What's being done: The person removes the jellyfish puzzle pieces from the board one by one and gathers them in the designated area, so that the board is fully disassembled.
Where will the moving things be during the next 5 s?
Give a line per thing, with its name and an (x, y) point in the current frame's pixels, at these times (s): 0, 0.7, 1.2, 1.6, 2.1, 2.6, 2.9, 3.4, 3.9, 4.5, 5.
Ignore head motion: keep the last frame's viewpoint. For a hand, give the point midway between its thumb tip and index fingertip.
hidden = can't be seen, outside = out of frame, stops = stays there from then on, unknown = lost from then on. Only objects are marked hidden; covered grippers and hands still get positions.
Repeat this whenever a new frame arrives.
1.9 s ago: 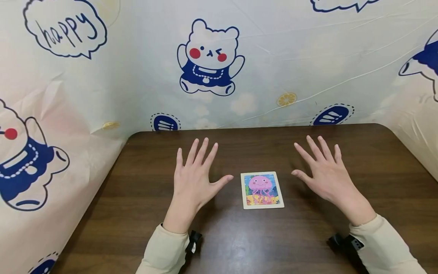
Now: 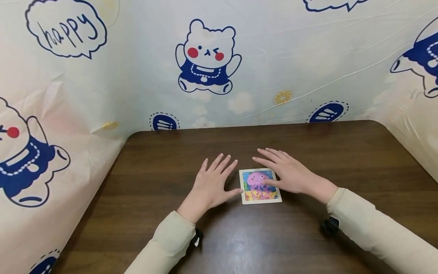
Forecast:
right hand: (252, 172) (244, 178) (242, 178) (242, 178) (243, 178) (242, 178) stops

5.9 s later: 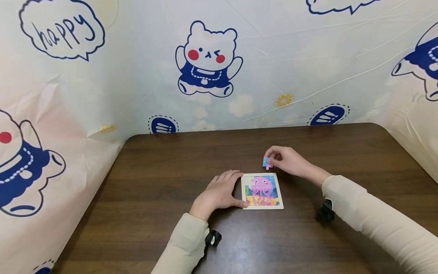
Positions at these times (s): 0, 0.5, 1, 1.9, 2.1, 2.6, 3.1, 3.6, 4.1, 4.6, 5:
light blue and pink corner puzzle piece: (267, 162) (280, 152) (283, 152) hidden hidden (283, 153) stops
right hand: (260, 160) (274, 150) (277, 149) (271, 151) (266, 157) (255, 172) (248, 182) stops

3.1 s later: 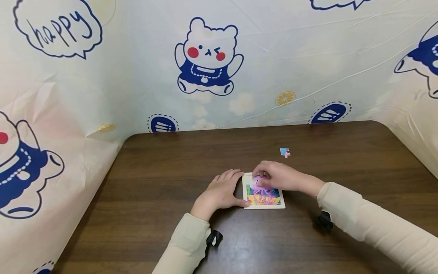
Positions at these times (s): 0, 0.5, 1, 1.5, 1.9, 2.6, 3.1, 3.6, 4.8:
pink jellyfish face puzzle piece: (259, 180) (259, 180) (259, 180) (260, 179) (260, 178) (261, 178) (262, 178) (274, 168) (297, 152)
right hand: (249, 181) (249, 183) (248, 182) (248, 180) (251, 180) (253, 179) (254, 178) (265, 170) (290, 151)

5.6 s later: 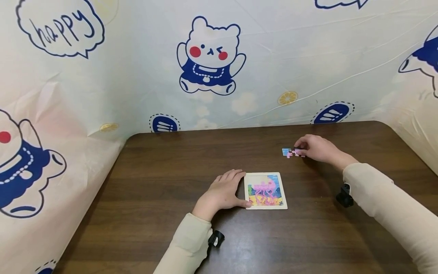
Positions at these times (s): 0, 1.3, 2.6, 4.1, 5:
blue and pink corner puzzle piece: (273, 180) (273, 178) (274, 179) (290, 169) (314, 153)
right hand: (291, 150) (267, 177) (264, 184) (279, 169) (306, 151)

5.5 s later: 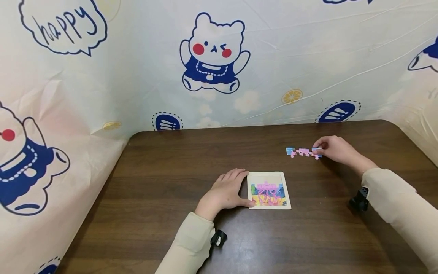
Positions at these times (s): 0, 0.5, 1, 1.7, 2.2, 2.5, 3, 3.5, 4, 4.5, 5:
green and pink edge puzzle piece: (257, 190) (257, 190) (257, 190) (257, 190) (257, 190) (257, 190) (257, 190) (257, 189) (258, 189) (265, 178) (280, 163)
right hand: (308, 151) (307, 150) (297, 152) (267, 178) (254, 186) (251, 189) (251, 191) (251, 188) (252, 187) (259, 177) (276, 162)

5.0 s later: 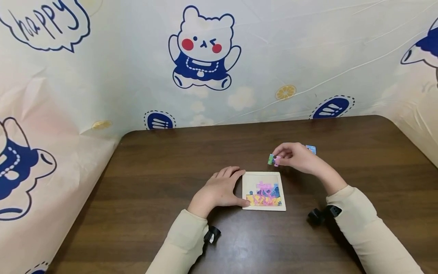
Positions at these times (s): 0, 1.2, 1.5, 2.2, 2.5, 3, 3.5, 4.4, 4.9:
green and pink edge puzzle piece: (274, 160) (288, 160) (287, 160) (287, 160) (288, 160) (288, 160) (288, 160) (288, 160) hidden
pink tentacle puzzle piece: (264, 189) (264, 189) (264, 189) (264, 189) (264, 189) (263, 184) (263, 184) (263, 184) (274, 174)
right hand: (270, 159) (283, 158) (281, 155) (262, 168) (259, 177) (256, 184) (256, 183) (257, 180) (269, 169)

